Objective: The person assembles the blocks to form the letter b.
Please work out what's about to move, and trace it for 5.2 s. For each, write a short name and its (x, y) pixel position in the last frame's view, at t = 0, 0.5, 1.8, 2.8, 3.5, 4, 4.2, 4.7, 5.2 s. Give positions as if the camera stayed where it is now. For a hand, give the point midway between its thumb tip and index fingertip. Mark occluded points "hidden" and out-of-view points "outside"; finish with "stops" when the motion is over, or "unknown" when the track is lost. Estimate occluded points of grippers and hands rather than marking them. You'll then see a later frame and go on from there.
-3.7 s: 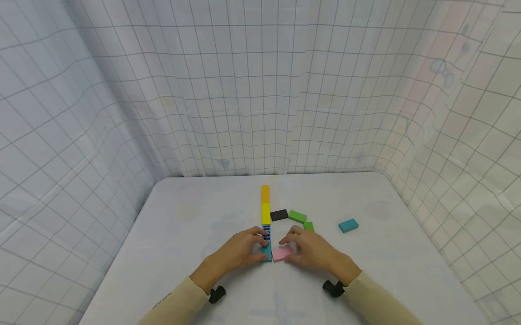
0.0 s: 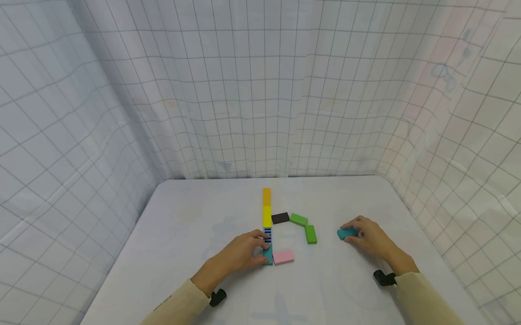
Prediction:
teal block: (348, 233) (344, 234) (323, 242) (307, 250) (304, 252) stops
right hand: (334, 235) (331, 236) (310, 245) (294, 254) (291, 255) (289, 254) (289, 253) (291, 248) (301, 238)

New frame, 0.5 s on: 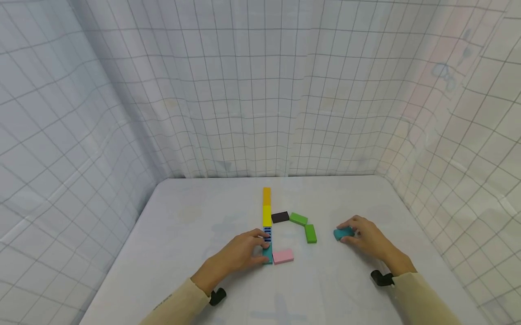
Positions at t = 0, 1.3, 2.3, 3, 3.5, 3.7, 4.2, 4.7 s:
teal block: (344, 233) (323, 241) (306, 250) (304, 251) stops
right hand: (330, 235) (310, 245) (294, 253) (291, 254) (289, 253) (288, 252) (291, 247) (301, 237)

